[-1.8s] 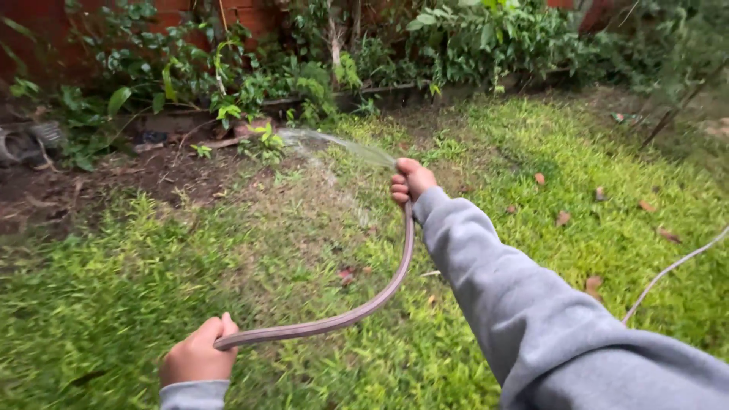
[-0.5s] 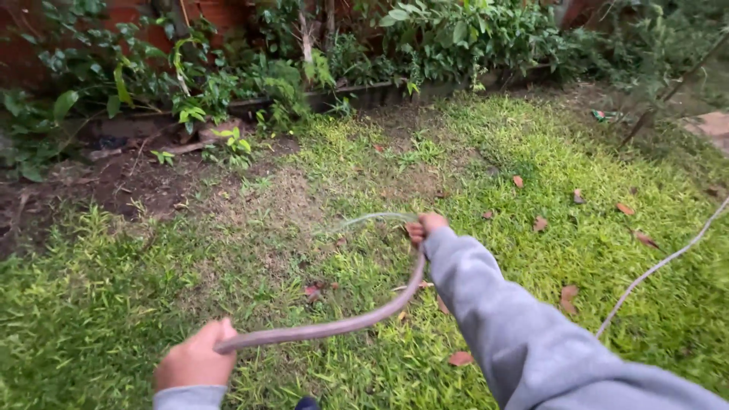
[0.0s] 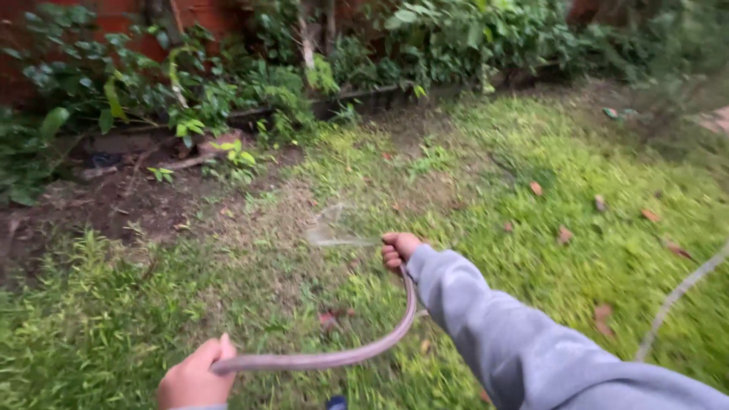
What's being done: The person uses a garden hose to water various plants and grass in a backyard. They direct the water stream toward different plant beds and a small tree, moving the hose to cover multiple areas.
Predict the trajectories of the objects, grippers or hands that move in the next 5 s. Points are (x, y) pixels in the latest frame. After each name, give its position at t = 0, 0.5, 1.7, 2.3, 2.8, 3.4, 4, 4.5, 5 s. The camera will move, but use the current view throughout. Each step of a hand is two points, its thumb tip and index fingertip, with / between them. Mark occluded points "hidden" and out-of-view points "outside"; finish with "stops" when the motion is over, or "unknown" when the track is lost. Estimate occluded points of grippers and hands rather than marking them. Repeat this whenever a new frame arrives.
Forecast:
pinkish-gray garden hose: (364, 352) (340, 270) (352, 202) (289, 200) (261, 197) (245, 182) (266, 189) (276, 184) (292, 188)
left hand: (223, 346)/(218, 367) (217, 268)/(216, 290) (250, 216)/(259, 239) (165, 232)/(176, 255) (129, 231)/(141, 256) (119, 232)/(133, 255) unknown
right hand: (385, 238)/(387, 239) (378, 168)/(379, 171) (312, 95)/(317, 101) (280, 91)/(283, 93) (263, 75)/(258, 76) (212, 23)/(213, 27) (231, 37)/(230, 38) (254, 34)/(255, 37) (270, 57)/(270, 59)

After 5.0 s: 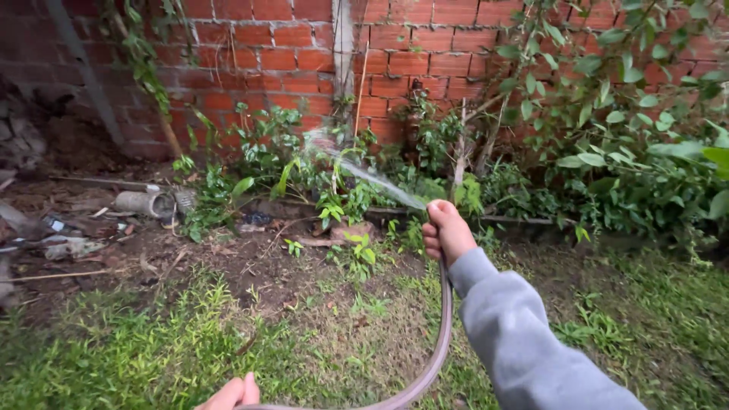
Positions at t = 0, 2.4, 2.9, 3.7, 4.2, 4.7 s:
pinkish-gray garden hose: (415, 391) (402, 368) (419, 373) (427, 330) (431, 335) (417, 341)
right hand: (432, 208)/(431, 208) (404, 171)/(402, 170) (430, 184)/(427, 183) (500, 154)/(495, 157) (503, 152)/(501, 153) (470, 166)/(465, 168)

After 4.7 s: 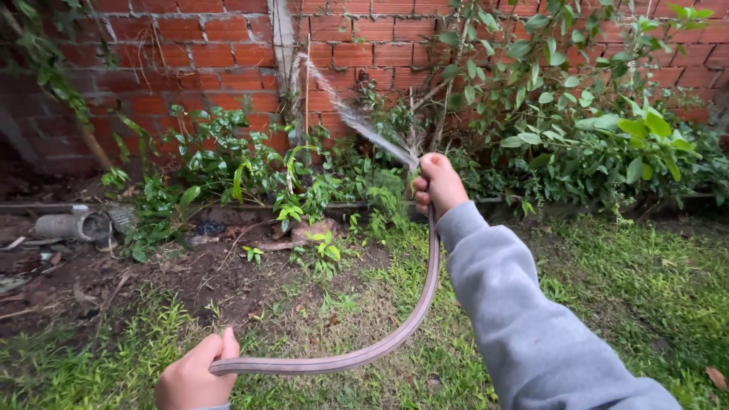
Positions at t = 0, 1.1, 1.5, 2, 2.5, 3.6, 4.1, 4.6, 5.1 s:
pinkish-gray garden hose: (392, 342) (427, 254) (467, 271) (488, 256) (472, 253) (423, 225) (423, 231) (430, 239) (451, 250)
left hand: (223, 337)/(223, 369) (265, 219)/(258, 256) (313, 251)/(311, 287) (352, 253)/(351, 280) (339, 265)/(341, 294) (285, 222)/(279, 243) (291, 229)/(290, 251) (294, 237)/(291, 262) (318, 238)/(312, 261)
right hand: (426, 160)/(422, 162) (482, 116)/(493, 117) (511, 121)/(517, 120) (529, 119)/(528, 119) (500, 117)/(498, 120) (488, 105)/(489, 105) (487, 113)/(484, 112) (491, 113)/(488, 113) (535, 128)/(534, 128)

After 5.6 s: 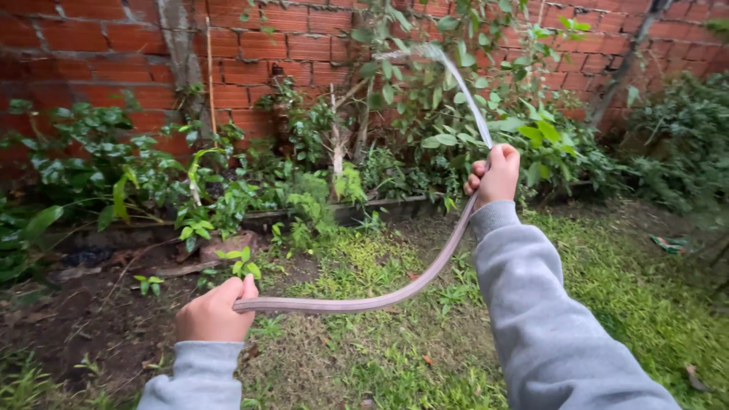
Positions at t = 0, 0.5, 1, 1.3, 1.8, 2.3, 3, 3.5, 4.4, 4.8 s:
pinkish-gray garden hose: (408, 292) (487, 286) (510, 281) (516, 282) (551, 299) (566, 284) (596, 223) (608, 206) (634, 197) (625, 186)
left hand: (245, 283)/(235, 307) (336, 268)/(328, 294) (365, 261)/(363, 288) (375, 259)/(373, 286) (414, 274)/(408, 296) (434, 261)/(428, 280) (492, 204)/(492, 222) (519, 192)/(520, 209) (565, 195)/(566, 210) (560, 177)/(560, 188)
right hand: (499, 150)/(499, 151) (569, 151)/(566, 152) (579, 154)/(578, 153) (580, 164)/(580, 161) (609, 163)/(608, 165) (623, 154)/(621, 156) (638, 122)/(634, 122) (637, 118)/(637, 118) (644, 113)/(642, 113) (637, 115)/(636, 114)

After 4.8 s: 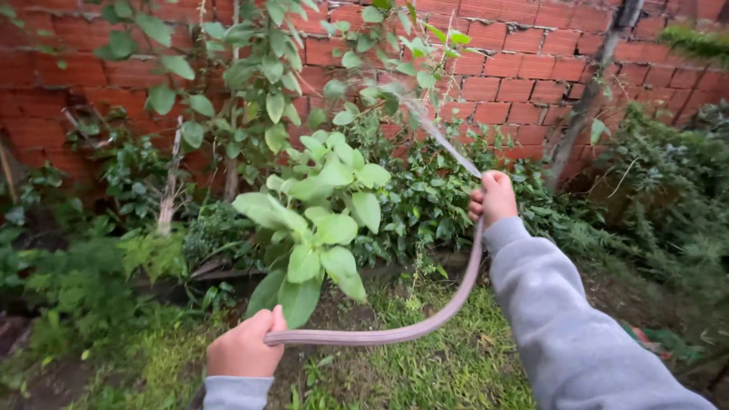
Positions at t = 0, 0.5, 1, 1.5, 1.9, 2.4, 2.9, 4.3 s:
pinkish-gray garden hose: (428, 326) (465, 286) (532, 265) (542, 268) (525, 274) (526, 276) (526, 289) (521, 277)
left hand: (272, 315)/(262, 341) (336, 272)/(327, 292) (415, 252)/(406, 271) (431, 252)/(423, 271) (415, 263)/(406, 283) (412, 272)/(405, 294) (421, 276)/(411, 293) (414, 266)/(404, 287)
right hand: (488, 176)/(488, 174) (531, 160)/(529, 162) (603, 165)/(605, 159) (603, 172)/(602, 167) (563, 163)/(562, 163) (565, 171)/(559, 169) (604, 210)/(600, 209) (593, 187)/(593, 186)

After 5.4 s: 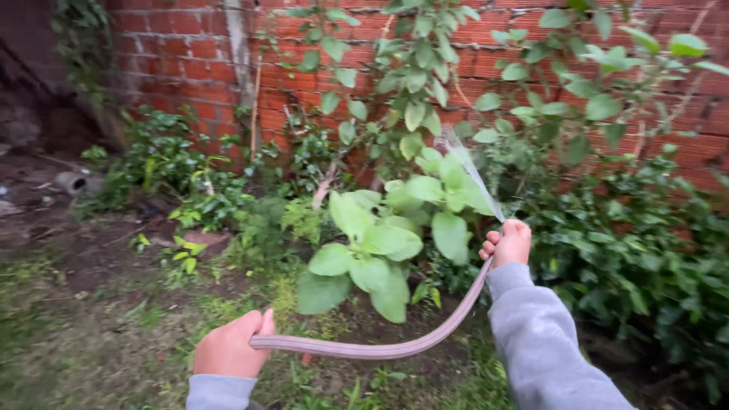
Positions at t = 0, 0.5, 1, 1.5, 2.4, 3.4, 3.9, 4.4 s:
pinkish-gray garden hose: (417, 346) (348, 306) (312, 296) (294, 303) (272, 288) (231, 306) (163, 323) (170, 319)
left hand: (268, 320)/(248, 343) (207, 289)/(189, 312) (171, 287)/(157, 314) (146, 295)/(138, 320) (111, 304)/(99, 332) (76, 349)/(77, 388) outside/(16, 408) (46, 383)/(54, 383)
right hand: (509, 226)/(511, 223) (444, 192)/(444, 191) (396, 179)/(396, 178) (354, 176)/(352, 175) (342, 175)/(339, 175) (291, 114)/(291, 113) (242, 86)/(241, 88) (225, 143)/(226, 142)

